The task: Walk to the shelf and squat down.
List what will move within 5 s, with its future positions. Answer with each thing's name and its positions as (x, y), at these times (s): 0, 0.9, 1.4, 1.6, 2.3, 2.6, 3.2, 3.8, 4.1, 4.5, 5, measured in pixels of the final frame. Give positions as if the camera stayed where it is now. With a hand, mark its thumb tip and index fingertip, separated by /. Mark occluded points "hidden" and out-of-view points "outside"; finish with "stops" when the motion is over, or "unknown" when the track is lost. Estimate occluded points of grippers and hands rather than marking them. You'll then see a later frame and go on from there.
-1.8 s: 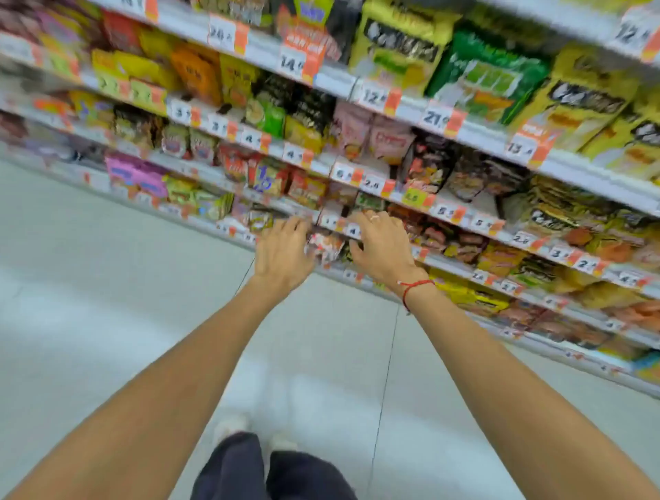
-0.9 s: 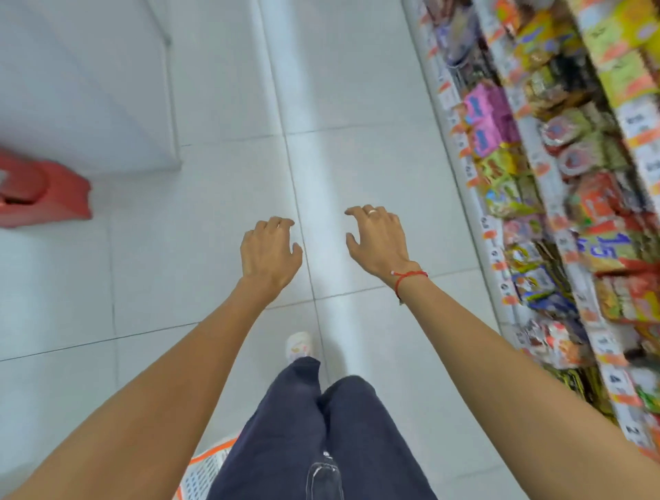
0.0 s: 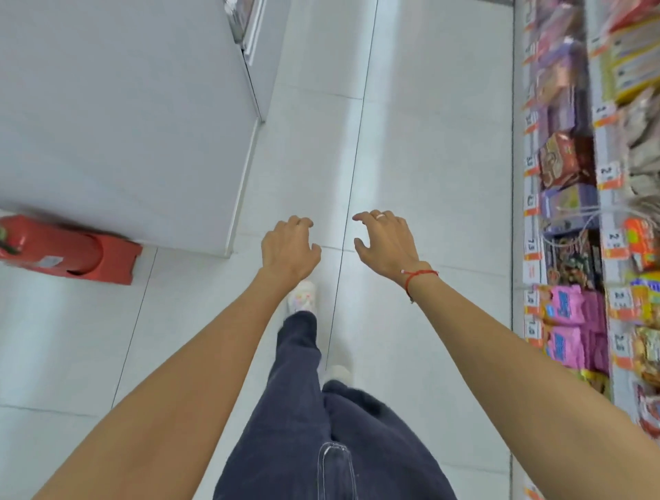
left hand: (313, 241)/(307, 219) outside outside outside outside outside outside outside outside outside outside
right hand: (359, 237)/(357, 216) outside outside outside outside outside outside outside outside outside outside

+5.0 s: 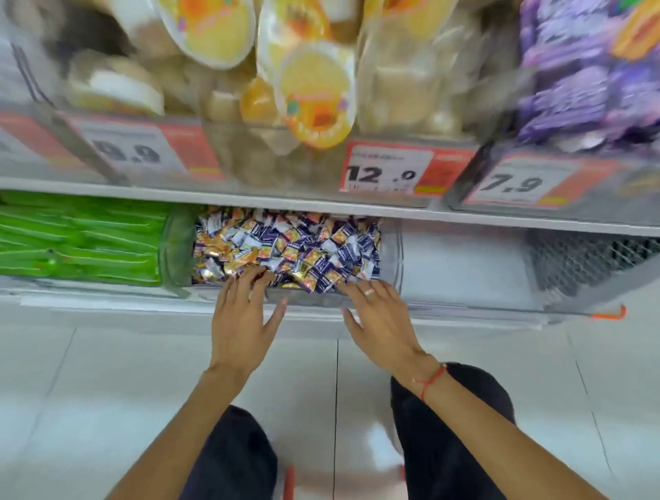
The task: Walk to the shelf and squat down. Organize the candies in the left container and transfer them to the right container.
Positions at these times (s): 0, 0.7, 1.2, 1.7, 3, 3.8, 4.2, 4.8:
clear plastic bin of purple-wrapped candies: (286, 253) (290, 248) (294, 278) (296, 296) (294, 320) stops
left hand: (282, 298)/(269, 277) (295, 300)/(273, 293) (299, 340)/(277, 332) (303, 345)/(279, 339) (291, 282)/(280, 243) (311, 284)/(311, 255) (297, 285)/(295, 264) (287, 295)/(277, 256)
right hand: (346, 313)/(343, 284) (336, 308)/(344, 300) (344, 345)/(348, 334) (351, 347)/(353, 340) (305, 290)/(307, 246) (403, 266)/(390, 262) (429, 265)/(437, 229) (302, 300)/(314, 230)

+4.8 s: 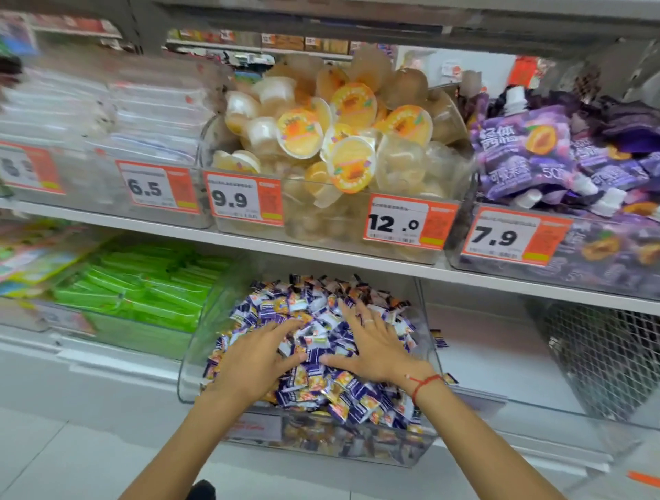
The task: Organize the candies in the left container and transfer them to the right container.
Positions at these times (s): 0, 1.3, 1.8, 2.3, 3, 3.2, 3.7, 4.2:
handful of purple wrapped candies: hidden (510, 327) (481, 374) hidden hidden hidden hidden hidden
few purple-and-white wrapped candies: hidden (461, 334) (448, 360) hidden hidden hidden hidden hidden
handful of purple wrapped candies: hidden hidden hidden hidden (361, 331) (382, 314) (483, 327) hidden
left hand: (308, 349)/(304, 314) (469, 335)/(467, 309) (380, 345)/(379, 323) (310, 351)/(308, 316) (333, 364)/(326, 329) (332, 348)/(327, 320) (367, 351)/(367, 322) (298, 340)/(306, 319)
right hand: (321, 358)/(339, 297) (501, 329)/(506, 313) (499, 363)/(486, 349) (339, 367)/(348, 307) (355, 337)/(351, 316) (372, 321)/(373, 299) (472, 333)/(472, 312) (452, 341)/(433, 330)

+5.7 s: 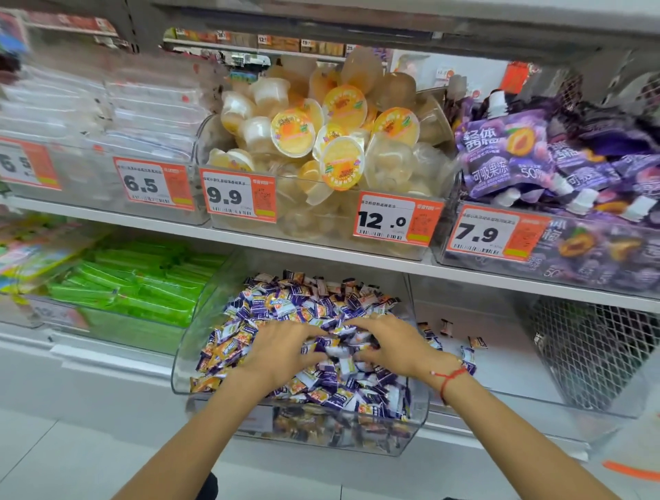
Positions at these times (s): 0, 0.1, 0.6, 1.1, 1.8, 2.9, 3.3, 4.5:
handful of purple wrapped candies: (356, 338) (360, 335) (432, 316) (448, 350) hidden hidden hidden hidden
handful of purple wrapped candies: hidden hidden hidden hidden hidden (425, 328) (442, 351) hidden
left hand: (331, 350)/(330, 320) (326, 338)/(322, 315) (362, 321)/(351, 303) (368, 358)/(374, 335) (315, 337)/(316, 331) (350, 325)/(349, 313) (343, 335)/(341, 316) (329, 336)/(333, 331)
right hand: (351, 354)/(345, 315) (355, 345)/(353, 311) (424, 333)/(416, 307) (469, 358)/(459, 321) (351, 379)/(360, 319) (407, 326)/(410, 314) (434, 337)/(436, 308) (344, 355)/(337, 318)

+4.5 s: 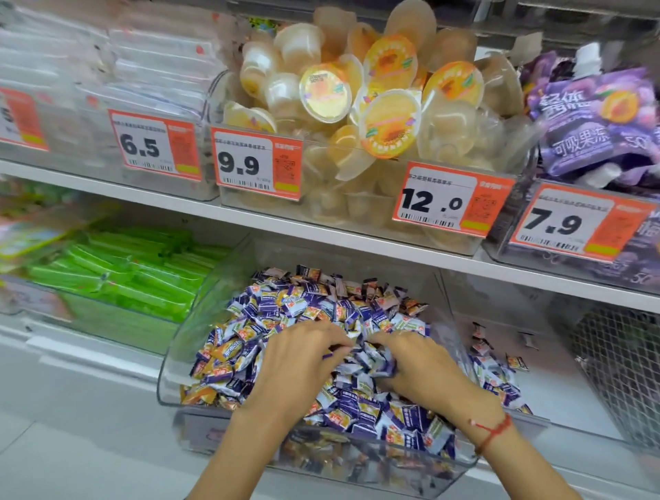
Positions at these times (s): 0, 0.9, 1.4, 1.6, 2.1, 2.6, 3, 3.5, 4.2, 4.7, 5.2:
handful of purple wrapped candies: (375, 358) (474, 359) hidden hidden hidden hidden hidden hidden hidden hidden hidden
handful of purple wrapped candies: hidden hidden hidden hidden (377, 356) (385, 333) (388, 330) (446, 320) hidden hidden hidden
left hand: (354, 342)/(357, 337) (366, 356)/(360, 323) (321, 340)/(312, 342) (317, 340)/(316, 338) (349, 362)/(349, 331) (348, 346)/(336, 320) (339, 337)/(331, 318) (345, 355)/(344, 328) (359, 367)/(357, 338) (344, 357)/(346, 339) (322, 350)/(321, 326)
right hand: (368, 366)/(359, 322) (478, 359)/(469, 333) (325, 338)/(337, 307) (350, 361)/(346, 329) (375, 364)/(367, 334) (370, 334)/(373, 308) (376, 331)/(377, 308) (435, 314)/(441, 287) (456, 335)/(440, 316) (388, 377)/(377, 340) (347, 339)/(339, 317)

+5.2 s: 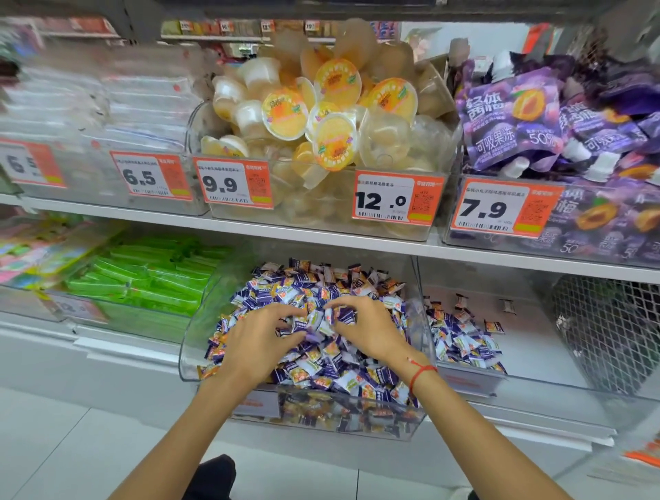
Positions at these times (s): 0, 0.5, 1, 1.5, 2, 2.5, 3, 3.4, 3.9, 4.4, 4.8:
handful of purple wrapped candies: (343, 316) (410, 298) (441, 327) hidden hidden hidden hidden hidden hidden hidden hidden
handful of purple wrapped candies: hidden hidden hidden hidden (364, 326) (413, 300) (458, 334) hidden hidden hidden hidden
left hand: (308, 330)/(307, 311) (350, 336)/(346, 318) (331, 358)/(335, 333) (298, 332)/(299, 304) (330, 334)/(331, 313) (341, 338)/(341, 322) (350, 346)/(351, 327) (328, 330)/(321, 299) (313, 350)/(313, 338) (342, 379)/(348, 332) (345, 325)/(347, 306)
right hand: (329, 319)/(323, 302) (389, 296)/(396, 284) (450, 319)/(434, 298) (323, 366)/(322, 309) (346, 332)/(355, 320) (405, 300)/(404, 299) (449, 342)/(446, 314) (367, 316)/(358, 299) (355, 325)/(350, 305) (364, 379)/(351, 327) (359, 338)/(351, 309)

